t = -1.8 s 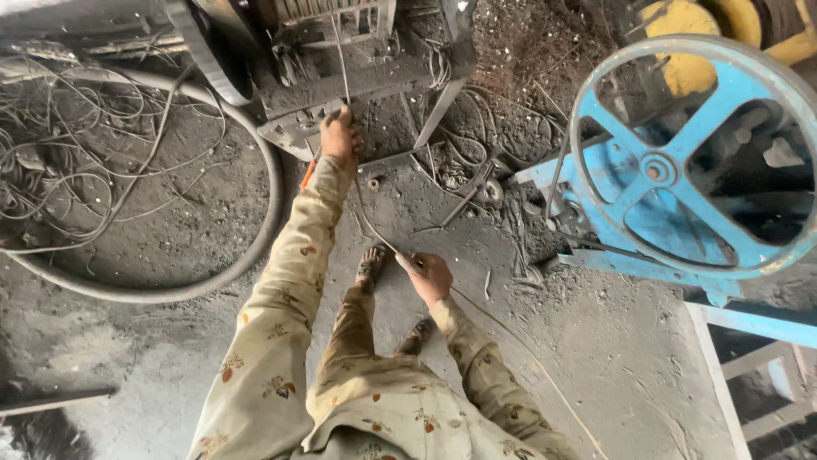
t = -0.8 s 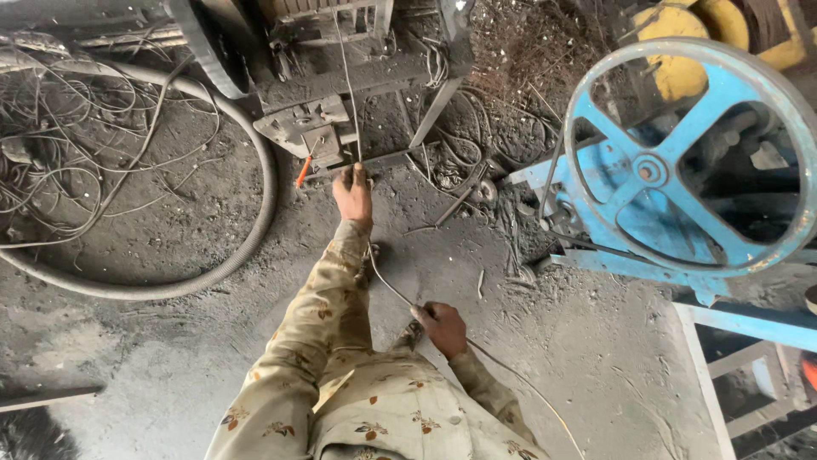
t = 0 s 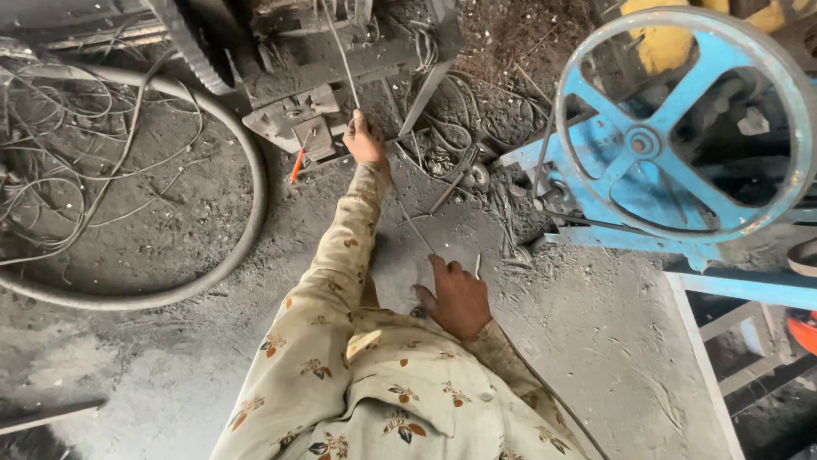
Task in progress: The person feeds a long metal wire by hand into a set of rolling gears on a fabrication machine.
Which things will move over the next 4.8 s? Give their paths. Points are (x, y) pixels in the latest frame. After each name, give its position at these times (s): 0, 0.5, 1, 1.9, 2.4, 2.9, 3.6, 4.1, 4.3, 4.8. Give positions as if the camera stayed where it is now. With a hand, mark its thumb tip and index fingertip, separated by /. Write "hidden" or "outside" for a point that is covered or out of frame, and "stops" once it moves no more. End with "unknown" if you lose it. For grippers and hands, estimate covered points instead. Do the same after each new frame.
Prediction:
long metal wire: (408, 220) (404, 248) (392, 227) (377, 192) (379, 232) (392, 257) (386, 247) (381, 253) (368, 231) (376, 255)
left hand: (353, 113)/(365, 127) (362, 138)/(373, 157) (349, 118)/(359, 129) (339, 63)/(346, 78) (353, 120)/(360, 134) (370, 148)/(378, 157) (357, 148)/(366, 158) (351, 145)/(355, 156) (333, 103)/(333, 108) (334, 147)/(343, 150)
right hand: (419, 293)/(434, 259) (449, 300)/(447, 284) (438, 267)/(433, 257) (398, 221)/(401, 228) (400, 259)/(407, 274) (413, 281)/(420, 293) (409, 274)/(416, 289) (417, 285)/(427, 295) (407, 263)/(409, 260) (419, 294)/(419, 290)

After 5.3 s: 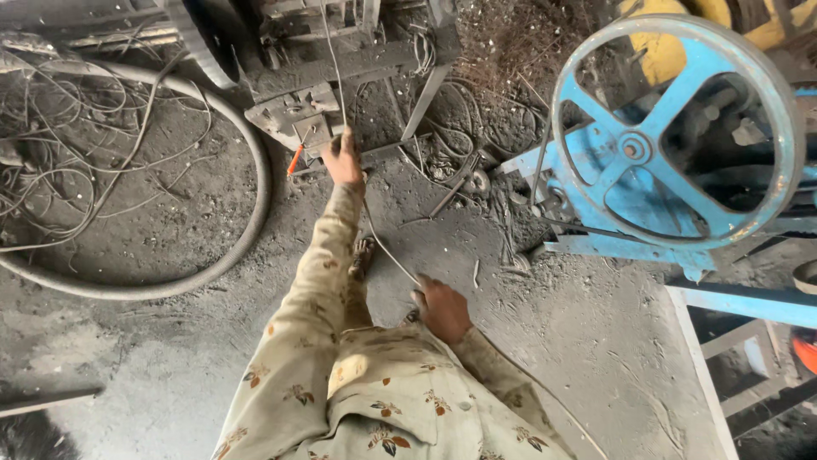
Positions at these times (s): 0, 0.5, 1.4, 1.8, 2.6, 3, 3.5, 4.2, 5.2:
long metal wire: (382, 244) (401, 240) (373, 225) (377, 245) (387, 250) (395, 281) (387, 313) (391, 283) (409, 282)
left hand: (348, 132)/(354, 144) (359, 140)/(369, 148) (347, 119)/(345, 126) (352, 132)/(360, 139) (366, 147)/(371, 161) (375, 184)/(382, 196) (375, 229)/(380, 242) (366, 184)/(373, 200) (374, 192)/(382, 211)
right hand: (415, 298)/(417, 279) (419, 305)/(432, 277) (416, 270)/(416, 269) (417, 281)/(418, 280) (402, 287)/(406, 299) (417, 311)/(412, 317) (417, 342)/(421, 350) (435, 332)/(437, 329) (450, 342)/(451, 325)

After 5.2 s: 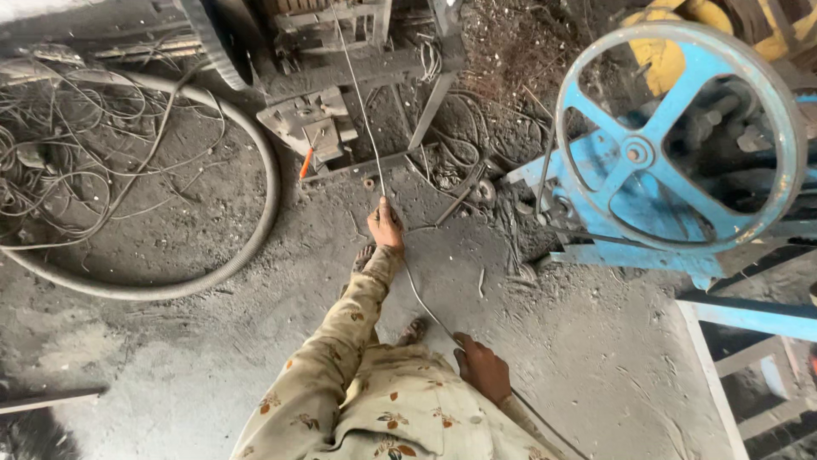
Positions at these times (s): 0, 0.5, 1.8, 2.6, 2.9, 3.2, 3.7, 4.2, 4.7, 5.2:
long metal wire: (416, 294) (421, 338) (403, 332) (399, 315) (397, 329) (387, 299) (398, 310) (401, 334) (397, 299) (398, 327)
left hand: (382, 204)/(390, 222) (391, 248)/(399, 269) (391, 257)/(396, 275) (385, 232)/(392, 250) (388, 260)/(392, 276) (362, 199)/(369, 215) (377, 222)/(383, 238) (388, 254)/(394, 270) (374, 206)/(379, 225) (381, 237)/(388, 226)
right hand: (457, 355)/(458, 338) (465, 406)/(468, 388) (428, 366)/(434, 378) (420, 348)/(424, 361) (430, 366)/(435, 377) (428, 341)/(432, 342) (440, 357)/(444, 359) (440, 369)/(444, 371) (438, 342)/(442, 344) (447, 370)/(450, 372)

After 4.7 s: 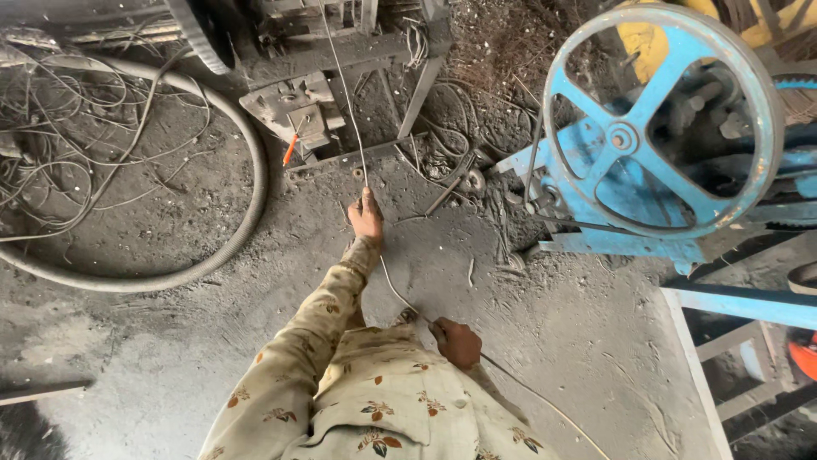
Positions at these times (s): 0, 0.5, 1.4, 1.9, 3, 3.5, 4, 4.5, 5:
long metal wire: (391, 284) (391, 311) (395, 309) (398, 313) (388, 304) (386, 271) (395, 290) (389, 261) (406, 281)
left hand: (367, 190)/(372, 209) (374, 220)/(381, 209) (387, 235)/(389, 224) (391, 231)/(394, 218) (379, 212)/(386, 213) (374, 163)/(379, 167) (383, 197)/(390, 204) (368, 153)/(375, 160) (383, 177)/(393, 184)
right hand: (431, 326)/(435, 328) (440, 353)/(443, 356) (448, 375)/(450, 379) (444, 370)/(446, 374) (423, 341)/(430, 350) (403, 298)/(412, 312) (418, 329)/(418, 340) (423, 302)/(432, 309) (446, 325)/(449, 326)

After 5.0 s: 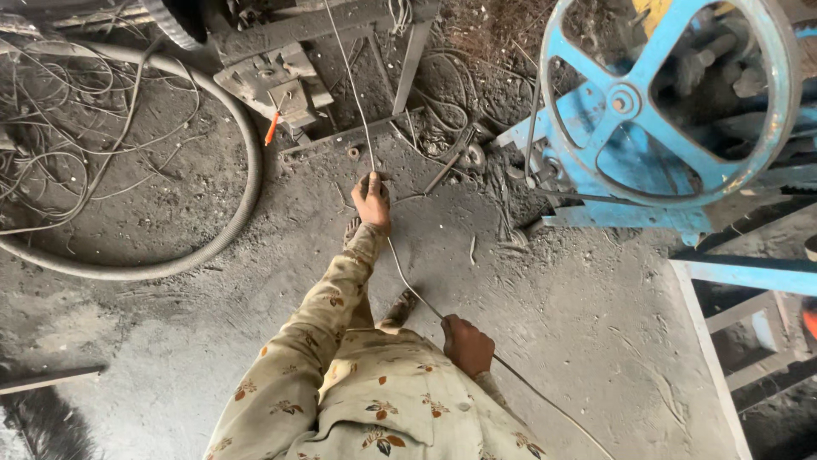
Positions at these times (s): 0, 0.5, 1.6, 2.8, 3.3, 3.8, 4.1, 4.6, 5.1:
long metal wire: (403, 280) (410, 309) (418, 312) (400, 300) (394, 261) (397, 294) (387, 297) (396, 242) (393, 277)
left hand: (376, 173)/(387, 179) (385, 202)/(390, 210) (393, 219)/(399, 233) (389, 216)/(395, 227) (376, 160)/(379, 169) (382, 203)/(387, 214) (370, 205)/(370, 208) (364, 131)/(372, 141) (368, 178)/(377, 188)
right hand: (445, 323)/(448, 324) (450, 353)/(451, 347) (462, 365)/(464, 362) (427, 340)/(437, 351) (400, 296)/(404, 314) (416, 328)/(420, 340) (414, 325)/(422, 336) (435, 276)/(439, 277) (438, 319)/(438, 317)

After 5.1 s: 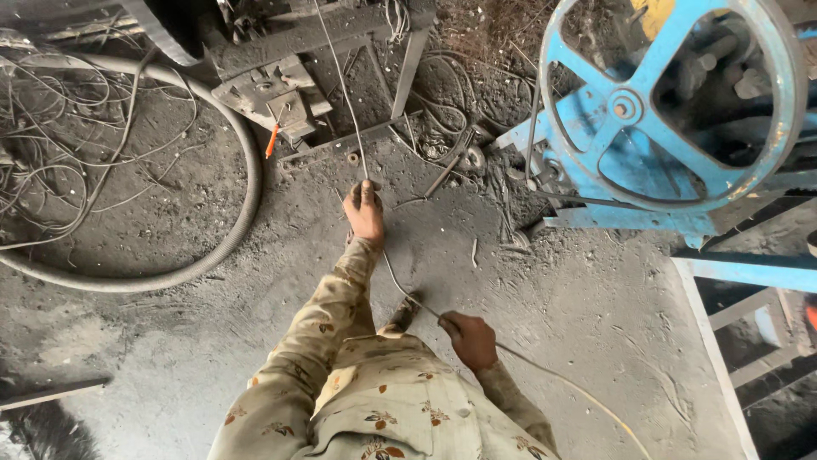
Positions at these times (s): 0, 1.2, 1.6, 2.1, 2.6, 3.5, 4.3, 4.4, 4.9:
long metal wire: (396, 282) (403, 258) (380, 204) (375, 221) (390, 256) (392, 239) (398, 200) (397, 201) (404, 243)
left hand: (369, 184)/(379, 194) (358, 152)/(367, 164) (347, 78)/(352, 94) (354, 110)/(363, 124) (369, 153)/(376, 163) (369, 137)/(376, 144) (350, 88)/(360, 93) (350, 86)/(361, 93) (363, 144)/(375, 155)
right hand: (442, 324)/(442, 322) (434, 325)/(446, 292) (409, 238)/(406, 244) (406, 258)/(410, 269) (413, 283)/(422, 295) (411, 271)/(415, 279) (439, 233)/(443, 238) (433, 238)/(437, 235) (443, 294)/(445, 280)

